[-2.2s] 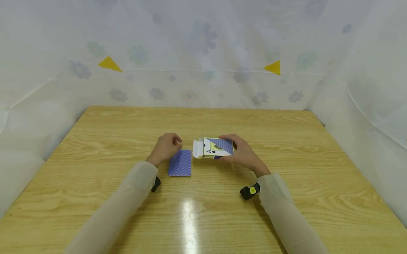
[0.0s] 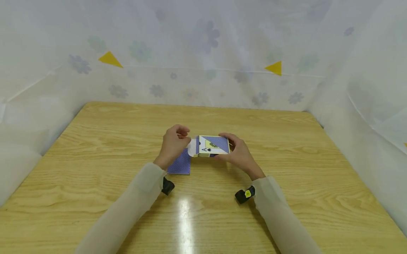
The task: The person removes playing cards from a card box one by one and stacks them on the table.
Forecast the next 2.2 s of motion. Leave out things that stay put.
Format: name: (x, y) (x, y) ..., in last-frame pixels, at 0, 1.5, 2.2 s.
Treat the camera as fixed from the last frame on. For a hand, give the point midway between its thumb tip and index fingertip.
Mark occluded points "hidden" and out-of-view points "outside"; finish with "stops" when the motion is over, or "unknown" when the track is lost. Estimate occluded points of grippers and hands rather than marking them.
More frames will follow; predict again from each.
playing card box: (214, 145) (217, 143) (221, 141)
left hand: (191, 136) (192, 142) (182, 139)

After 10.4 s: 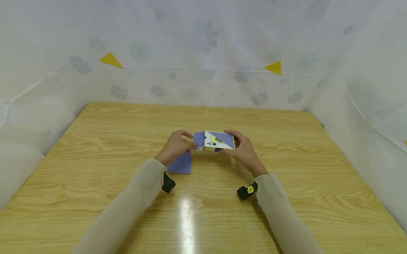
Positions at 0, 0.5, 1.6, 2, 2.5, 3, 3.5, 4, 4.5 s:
blue-backed playing card: (199, 140) (192, 138) (180, 156) (181, 157) (180, 159) (180, 160) stops
left hand: (197, 141) (182, 137) (177, 140) (177, 146) (179, 148) (179, 149) (180, 144) (190, 137) (203, 142)

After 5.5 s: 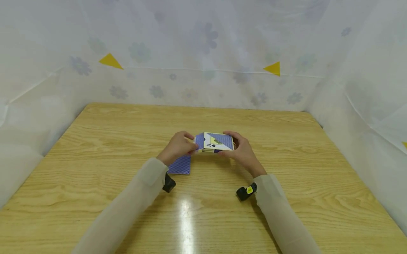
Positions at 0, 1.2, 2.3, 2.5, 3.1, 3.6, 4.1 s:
blue-backed playing card: (199, 141) (184, 147) (178, 159) (179, 158) (179, 160) stops
left hand: (198, 143) (174, 137) (178, 145) (179, 147) (179, 149) (179, 147) (191, 141)

